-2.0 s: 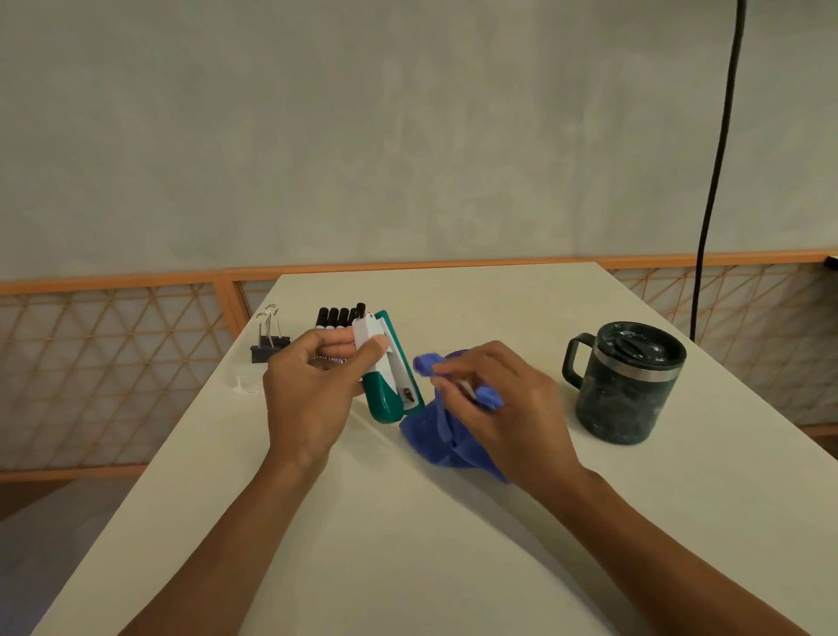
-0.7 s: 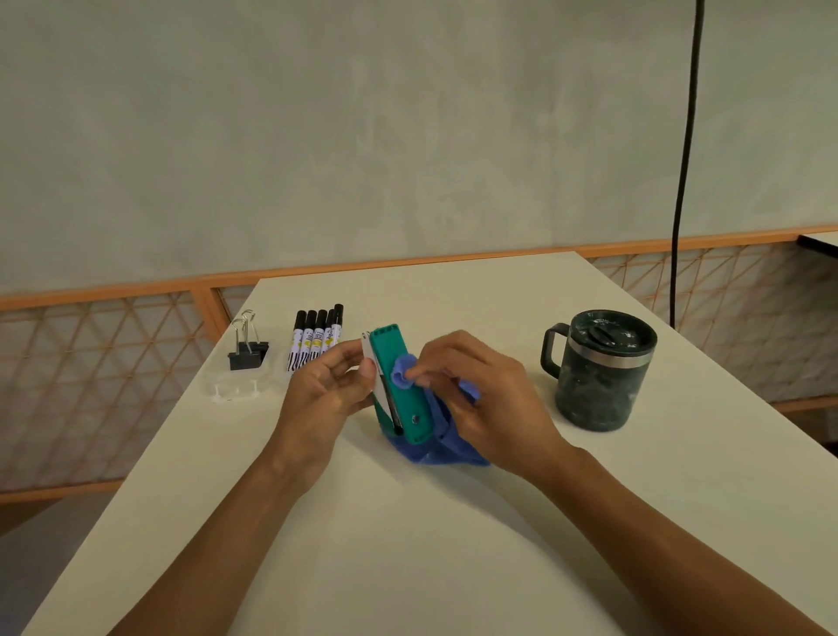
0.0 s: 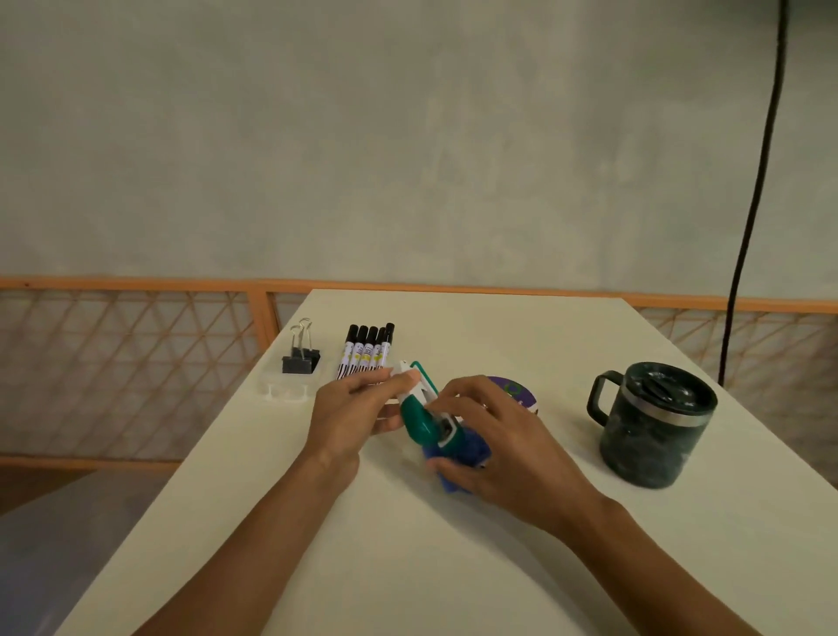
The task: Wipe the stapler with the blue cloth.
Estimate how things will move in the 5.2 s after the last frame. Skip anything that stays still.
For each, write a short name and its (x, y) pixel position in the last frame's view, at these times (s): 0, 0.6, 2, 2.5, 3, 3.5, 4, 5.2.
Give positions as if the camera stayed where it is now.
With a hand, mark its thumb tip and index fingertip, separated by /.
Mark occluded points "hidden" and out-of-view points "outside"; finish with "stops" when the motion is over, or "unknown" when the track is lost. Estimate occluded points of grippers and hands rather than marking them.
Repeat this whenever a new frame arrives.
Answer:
green and white stapler: (424, 409) (429, 414) (471, 400) (481, 396) (438, 368) (418, 373) (424, 383) (424, 383)
blue cloth: (462, 454) (486, 460) stops
left hand: (416, 376)/(405, 374) (427, 383)/(413, 369) (463, 414)/(462, 421) (464, 404)/(469, 420) (368, 366)/(376, 380) (363, 379)/(366, 367) (362, 378)/(365, 369) (460, 424)/(462, 391)
right hand: (431, 465)/(430, 408) (449, 479)/(451, 371) (470, 457)/(492, 343) (468, 445)/(493, 341) (432, 394)/(447, 323) (413, 387)/(428, 342) (413, 387)/(427, 349) (651, 436)/(690, 376)

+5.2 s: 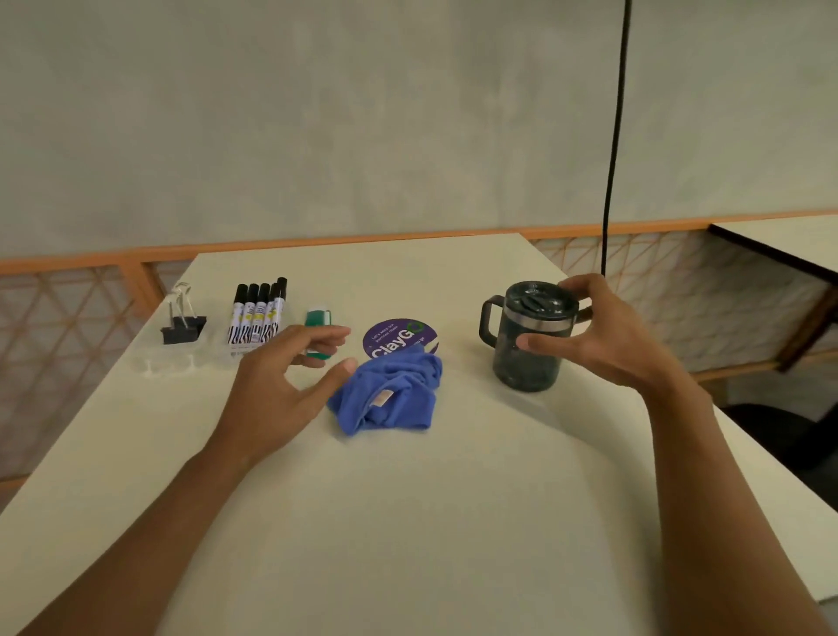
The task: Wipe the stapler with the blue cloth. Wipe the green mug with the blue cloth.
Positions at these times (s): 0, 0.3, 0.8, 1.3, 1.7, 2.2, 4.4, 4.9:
blue cloth: (388, 391) (388, 391) (388, 391) (388, 391) (388, 391) (343, 400) (348, 351) (332, 363)
dark green lidded mug: (533, 336) (512, 329) (390, 373) (383, 353) (306, 307) (276, 306) (295, 322) (295, 325)
left hand: (349, 365)/(348, 332) (351, 363)/(351, 334) (310, 316)/(344, 325) (321, 326)/(324, 348) (241, 296)/(246, 309) (211, 298)/(223, 311) (223, 280)/(263, 298) (229, 284)/(266, 307)
right hand: (523, 346)/(557, 290) (498, 330)/(536, 277) (394, 347)/(402, 308) (376, 326)/(392, 291) (416, 322)/(417, 300) (351, 400)/(346, 378) (378, 396)/(337, 340) (381, 400)/(329, 357)

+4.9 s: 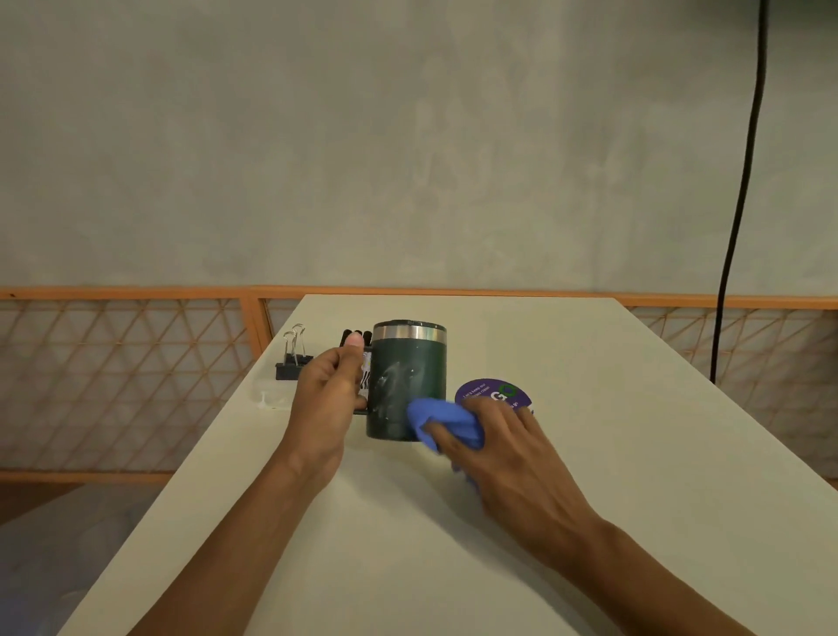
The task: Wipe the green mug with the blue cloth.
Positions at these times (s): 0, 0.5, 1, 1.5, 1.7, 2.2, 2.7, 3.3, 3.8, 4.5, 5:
blue cloth: (445, 426) (455, 435) (473, 425) (477, 412) (454, 440) (457, 438) (500, 396) (490, 399) (474, 411) (476, 402) (452, 437)
dark green lidded mug: (406, 380) (417, 382) (423, 383) (428, 379) (418, 373) (421, 375) (446, 394) (442, 395) (436, 394) (439, 398) (430, 390)
left hand: (355, 336)/(380, 359) (370, 339)/(376, 373) (363, 344)/(378, 364) (370, 347)/(384, 363) (361, 343)/(373, 358) (364, 343)/(375, 356) (394, 355)/(404, 375) (395, 357)/(404, 375) (391, 358)/(405, 377) (397, 362)/(414, 384) (389, 358)/(404, 379)
right hand: (480, 468)/(439, 417) (476, 476)/(441, 422) (475, 434)/(458, 397) (478, 423)/(454, 395) (472, 467)/(439, 428) (471, 463)/(440, 427) (503, 399)/(482, 362) (493, 403)/(474, 372) (488, 438)/(458, 397) (494, 426)/(459, 381) (480, 463)/(439, 427)

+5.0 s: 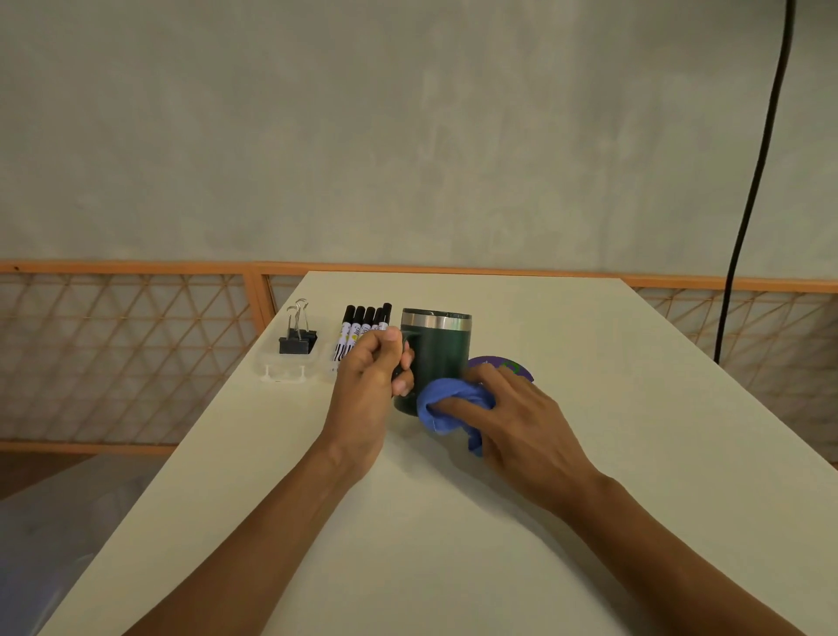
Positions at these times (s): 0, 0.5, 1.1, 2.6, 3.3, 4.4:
blue cloth: (454, 408) (456, 398) (468, 401) (502, 422) (486, 422) (451, 396)
dark green lidded mug: (432, 363) (433, 363) (422, 345) (463, 341) (431, 341) (423, 372)
left hand: (392, 332)/(407, 352) (389, 332)/(403, 350) (364, 328)/(369, 340) (394, 329)/(419, 339) (416, 336)/(434, 332) (398, 323)/(425, 330)
right hand: (481, 436)/(441, 400) (478, 433)/(443, 388) (478, 432)/(455, 387) (473, 381)/(510, 365) (475, 403)/(481, 367) (457, 423)/(433, 375)

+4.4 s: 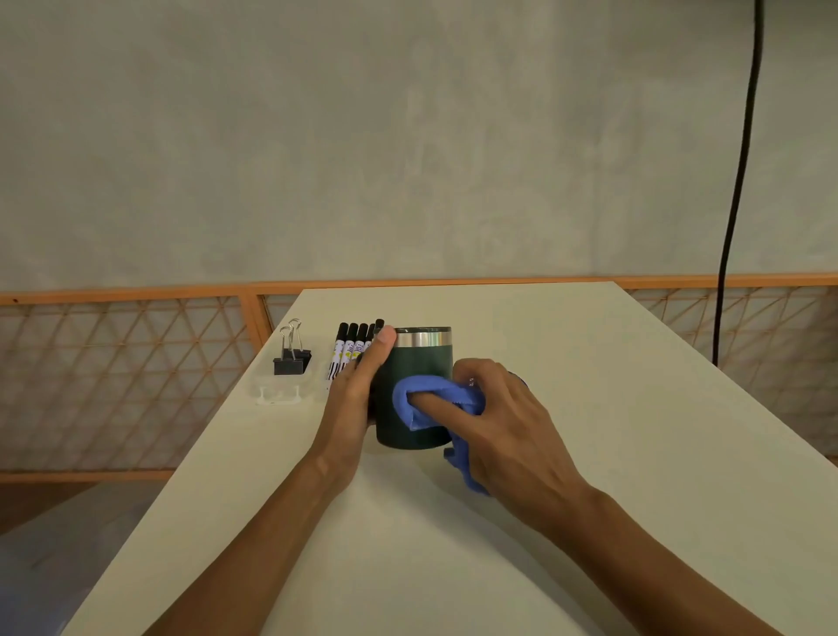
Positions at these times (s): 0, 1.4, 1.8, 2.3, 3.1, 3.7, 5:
blue cloth: (441, 412) (459, 393) (430, 434) (436, 433) (471, 414) (471, 446) (453, 430)
dark green lidded mug: (414, 388) (410, 397) (399, 380) (387, 371) (417, 389) (419, 403) (406, 395)
left hand: (386, 341)/(414, 346) (381, 335)/(417, 358) (364, 328)/(407, 352) (344, 323)/(382, 337) (373, 337)/(422, 354) (381, 344)/(434, 364) (387, 347)/(404, 345)
right hand: (450, 438)/(422, 392) (475, 393)/(436, 355) (471, 456)/(414, 427) (453, 453)/(420, 425) (469, 403)/(446, 371) (443, 469)/(439, 412) (445, 437)/(431, 404)

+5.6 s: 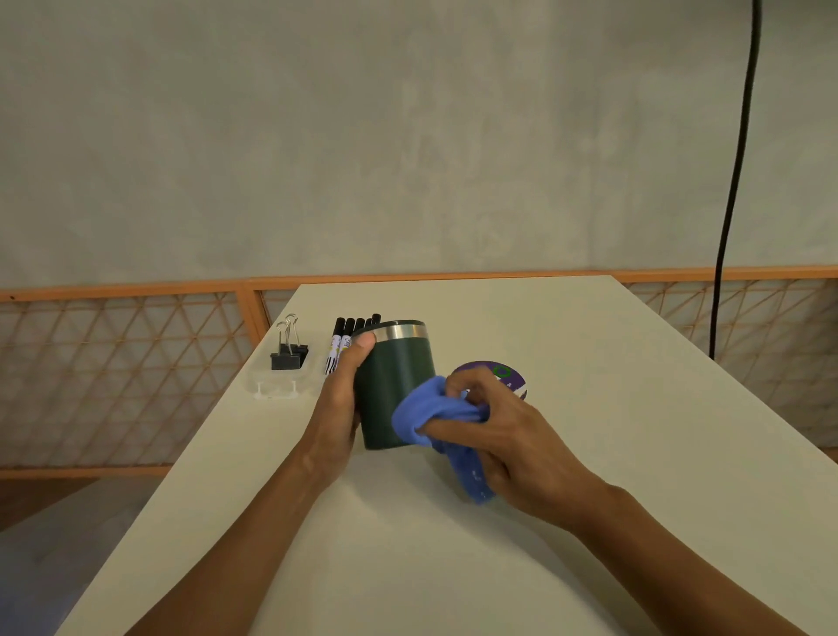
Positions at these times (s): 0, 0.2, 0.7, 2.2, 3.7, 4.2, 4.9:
blue cloth: (441, 422) (442, 431) (466, 387) (479, 447) (462, 448) (475, 441) (500, 421)
dark green lidded mug: (395, 384) (391, 380) (412, 399) (423, 402) (399, 387) (409, 378) (438, 384)
left hand: (368, 335)/(399, 341) (350, 336)/(384, 342) (376, 347)/(424, 361) (412, 354)/(423, 367) (362, 344)/(389, 340) (364, 350)/(389, 338) (426, 411)/(404, 352)
right hand: (477, 428)/(421, 421) (474, 429)/(422, 426) (474, 371)/(446, 350) (434, 472)/(444, 368) (457, 396)/(441, 397) (476, 386)/(456, 366) (494, 374)/(479, 353)

